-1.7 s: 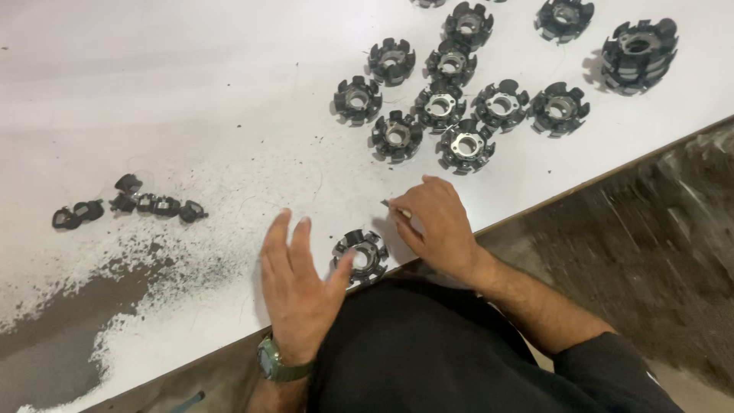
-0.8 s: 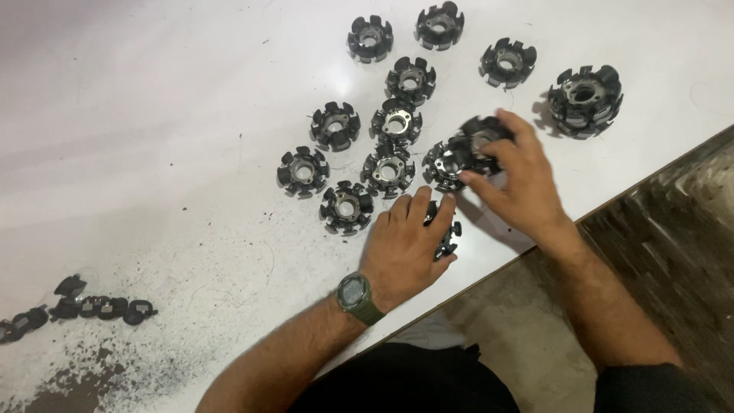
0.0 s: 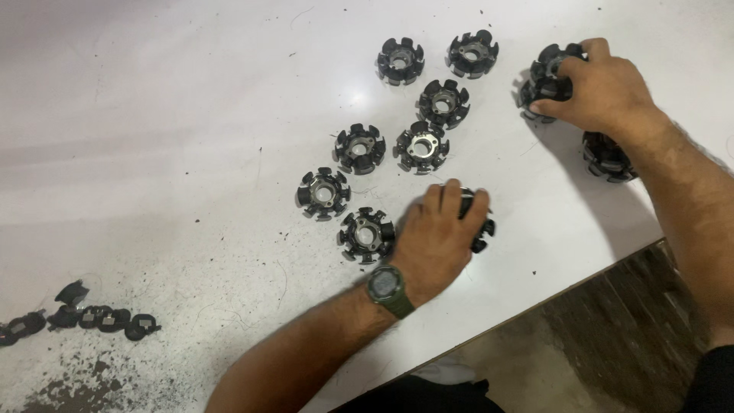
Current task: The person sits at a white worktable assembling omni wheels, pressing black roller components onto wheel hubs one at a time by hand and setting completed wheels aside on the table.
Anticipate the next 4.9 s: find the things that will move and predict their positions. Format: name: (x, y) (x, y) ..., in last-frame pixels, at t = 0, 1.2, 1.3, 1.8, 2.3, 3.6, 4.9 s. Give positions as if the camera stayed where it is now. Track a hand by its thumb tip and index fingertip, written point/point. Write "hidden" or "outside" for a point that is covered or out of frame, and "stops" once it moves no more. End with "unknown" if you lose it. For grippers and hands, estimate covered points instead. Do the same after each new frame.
black toothed wheel hub: (468, 218) (568, 146) stops
black toothed wheel hub: (559, 71) (635, 38) (635, 38) (635, 38) (635, 38) (635, 38) hidden
black toothed wheel hub: (366, 234) (330, 246) (331, 216) (324, 183) (372, 134) (502, 28) hidden
black toothed wheel hub: (422, 147) (464, 185) (489, 126) (439, 90) (456, 94) (584, 40) hidden
left hand: (462, 238)/(478, 195) (366, 257)/(340, 207) (370, 229)/(335, 175) (356, 206)/(332, 157) (401, 173)/(380, 114) (503, 73)/outside (450, 194)/(433, 193)
right hand: (508, 106)/(546, 57) (459, 187)/(471, 162) (511, 96)/(496, 77) (405, 108)/(430, 50) (433, 121)/(457, 93) (523, 59)/(556, 32) unknown

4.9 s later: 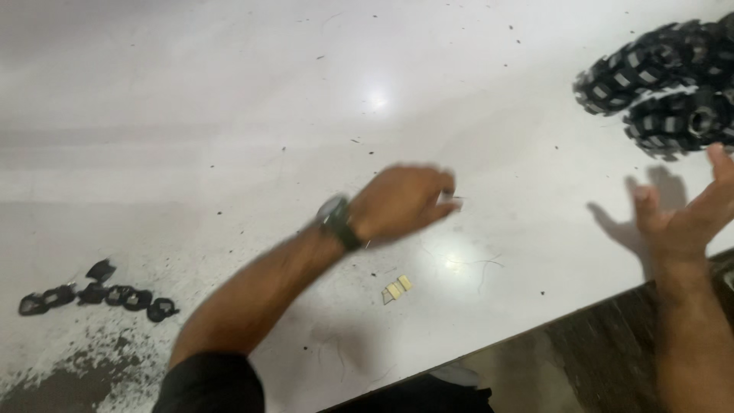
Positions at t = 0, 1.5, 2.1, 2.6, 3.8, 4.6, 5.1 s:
small blade with taped grip: (397, 289) outside outside (307, 349) (353, 330) (371, 321) (349, 336)
small black roller spool: (162, 309) (162, 309) (162, 309) (162, 309) (363, 357) (346, 344) (345, 353)
left hand: (459, 207)/(443, 204) outside outside (159, 308)/(142, 289) (378, 394)/(335, 340) (350, 356)/(341, 327) (349, 376)/(339, 350)

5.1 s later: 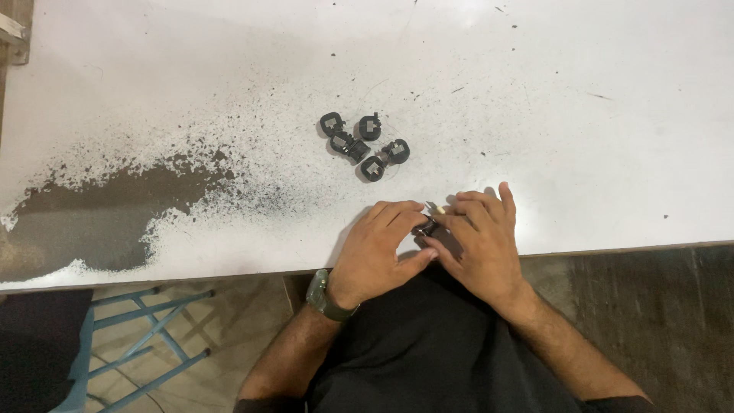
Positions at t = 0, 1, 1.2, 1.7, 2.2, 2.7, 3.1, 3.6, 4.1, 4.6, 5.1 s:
small blade with taped grip: (436, 210) (441, 241) (438, 239) (436, 240) (430, 243) (442, 233) (438, 204) (439, 210) (433, 216) stops
left hand: (424, 248)/(424, 220) (416, 240)/(414, 230) (417, 241)/(416, 232) (418, 236)/(416, 228) (414, 239)/(413, 229) (407, 238)/(403, 224) (412, 232)/(412, 217) (411, 234)/(409, 228) (404, 239)/(407, 234) (407, 242)/(407, 239) (404, 240)/(404, 239)
right hand: (430, 243)/(436, 215) (438, 245)/(443, 236) (437, 244)/(441, 236) (434, 248)/(437, 240) (433, 250)/(436, 248) (445, 245)/(433, 236) (429, 241)/(434, 211) (426, 245)/(434, 220) (419, 251)/(428, 226) (419, 255)/(429, 229) (424, 256)/(430, 231)

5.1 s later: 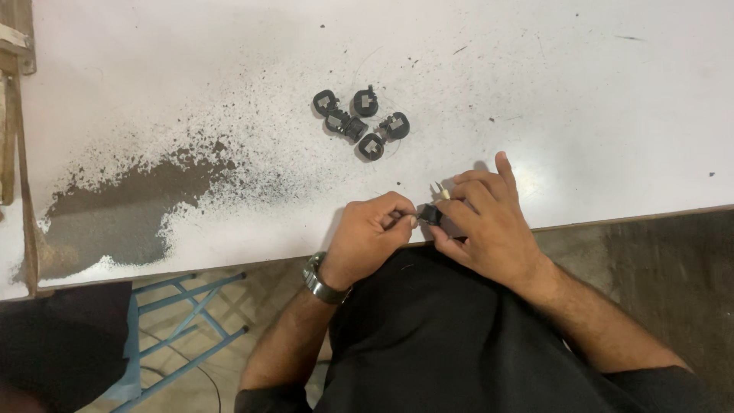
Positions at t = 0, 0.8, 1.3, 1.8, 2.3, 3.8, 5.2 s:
small blade with taped grip: (443, 192) (461, 187) (452, 219) (449, 218) (471, 159) (473, 189) (449, 233)
small black roller spool: (429, 215) (439, 208) (444, 208) (444, 207) (502, 96) stops
small black roller spool: (396, 125) (396, 125) (396, 125) (396, 125) (406, 114) (437, 211) (435, 211)
left hand: (412, 218)/(413, 217) (425, 215)/(423, 216) (432, 220)/(427, 219) (431, 219)/(427, 217) (407, 124)/(399, 116) (430, 235)/(422, 225) (427, 226)/(423, 221)
right hand: (435, 233)/(439, 207) (453, 230)/(456, 205) (454, 232)/(455, 223) (450, 227)/(448, 222) (488, 178)/(470, 168) (455, 231)/(468, 208) (449, 239)/(454, 239)

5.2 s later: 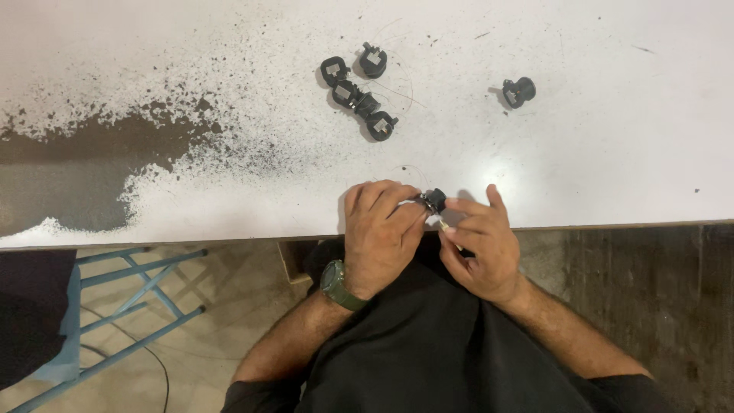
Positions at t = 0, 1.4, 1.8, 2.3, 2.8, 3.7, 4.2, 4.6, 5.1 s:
small blade with taped grip: (444, 225) (458, 165) (447, 172) (438, 185) (442, 192) (447, 231) (444, 219) (472, 183) (460, 170)
small black roller spool: (432, 201) (431, 198) (425, 203) (427, 208) (430, 210) (437, 211) (439, 209) (509, 133) (509, 133)
small black roller spool: (381, 125) (381, 125) (381, 125) (381, 125) (381, 125) (381, 125) (381, 125) (381, 125) (428, 176)
left hand: (422, 216)/(420, 210) (412, 212)/(436, 155) (400, 216)/(413, 180) (406, 214)/(409, 203) (416, 217)/(416, 208) (421, 222)/(415, 218) (423, 218)/(415, 213) (368, 148)/(362, 101) (429, 191)/(414, 172)
right hand: (442, 231)/(450, 231) (446, 212)/(451, 180) (434, 225)/(441, 186) (426, 227)/(433, 195) (426, 227)/(438, 204) (442, 235)/(449, 227) (448, 226)/(453, 220) (481, 201)/(476, 192) (432, 218)/(448, 178)

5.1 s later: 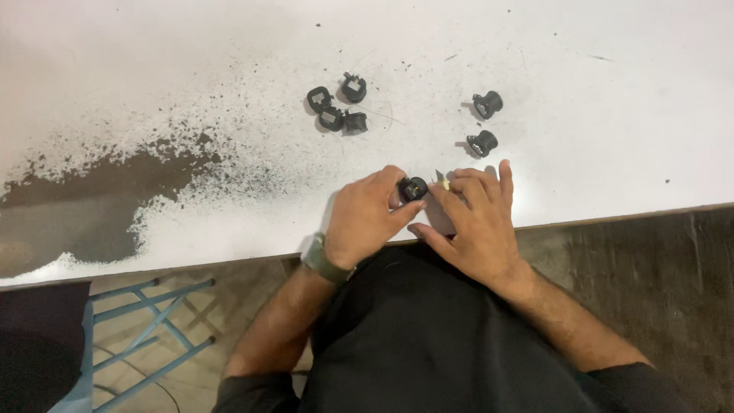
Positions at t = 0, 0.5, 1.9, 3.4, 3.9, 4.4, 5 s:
small blade with taped grip: (443, 181) (429, 186) (447, 217) (419, 226) (418, 227) (423, 227) (418, 227)
small black roller spool: (412, 188) (415, 209) (405, 211) stops
left hand: (416, 203)/(401, 186) (421, 222)/(412, 194) (406, 232)/(396, 221) (402, 227)/(403, 220) (397, 226)/(392, 219) stops
right hand: (422, 229)/(432, 189) (419, 226)/(421, 195) (432, 231)/(439, 228) (422, 234)/(425, 226) stops

